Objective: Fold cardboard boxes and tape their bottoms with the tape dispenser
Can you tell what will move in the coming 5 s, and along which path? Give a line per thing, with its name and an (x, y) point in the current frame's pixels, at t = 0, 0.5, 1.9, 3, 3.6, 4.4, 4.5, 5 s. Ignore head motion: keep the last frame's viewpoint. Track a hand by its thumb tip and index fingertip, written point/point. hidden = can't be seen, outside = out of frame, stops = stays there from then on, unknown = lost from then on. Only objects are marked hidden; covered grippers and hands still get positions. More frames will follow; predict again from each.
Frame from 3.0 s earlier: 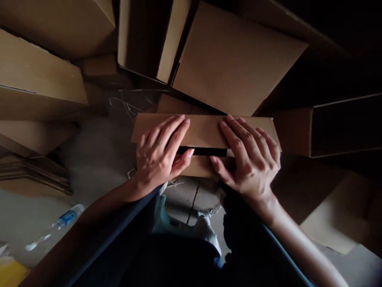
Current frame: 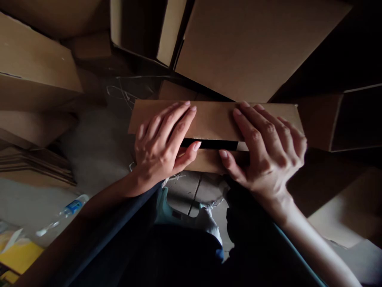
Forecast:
narrow brown cardboard box: (212, 139) (212, 139) (214, 140) (212, 141) (213, 140) (217, 133) (215, 128) (213, 105)
left hand: (204, 147)/(201, 107) (207, 149)/(200, 107) (209, 152)/(224, 113) (209, 147)/(226, 125) (218, 135)/(229, 95) (223, 119)/(231, 87) (225, 117)/(232, 85) (247, 86)/(243, 56)
right hand: (217, 150)/(233, 110) (218, 150)/(234, 111) (225, 152)/(222, 117) (221, 149)/(249, 101) (224, 145)/(232, 103) (230, 132)/(241, 89) (231, 131)/(240, 88) (244, 103)/(248, 63)

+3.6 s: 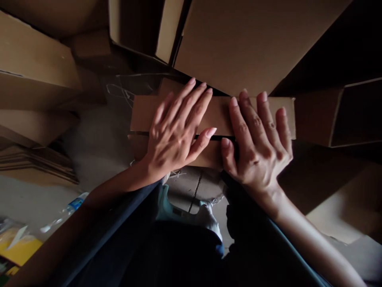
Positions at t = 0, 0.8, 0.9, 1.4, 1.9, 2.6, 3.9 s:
narrow brown cardboard box: (211, 135) (215, 129) (213, 124) (211, 101) (213, 114) (215, 101) (220, 104)
left hand: (216, 130)/(227, 90) (221, 114)/(229, 83) (222, 112)/(230, 80) (245, 80)/(241, 50) (144, 100)/(119, 46) (97, 59)/(148, 67) (216, 114)/(215, 61)
right hand: (222, 140)/(230, 97) (228, 127)/(238, 84) (229, 126)/(238, 83) (241, 97)/(245, 57) (240, 118)/(239, 80) (320, 104)/(312, 57) (255, 102)/(254, 72)

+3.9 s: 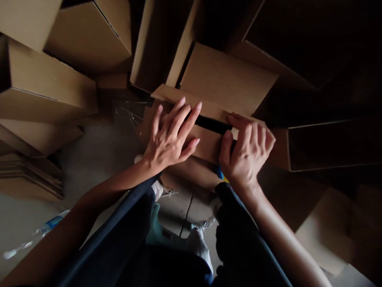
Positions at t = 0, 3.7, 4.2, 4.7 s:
narrow brown cardboard box: (204, 134) (190, 141) (185, 137) (185, 137)
blue and orange tape dispenser: (222, 175) (278, 148) (277, 166) hidden
left hand: (201, 141)/(201, 108) (191, 142)/(196, 117) (221, 109)/(220, 137) (230, 164)/(200, 156)
right hand: (226, 135)/(225, 117) (238, 184)/(270, 165) (241, 195)/(264, 167) unknown

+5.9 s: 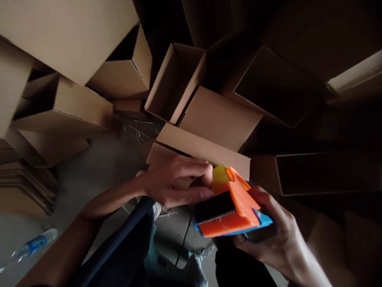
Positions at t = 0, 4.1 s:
blue and orange tape dispenser: (232, 207) (231, 185)
left hand: (217, 198)/(197, 195) (116, 133)/(114, 142)
right hand: (239, 221)/(243, 197) (260, 170)/(272, 200)

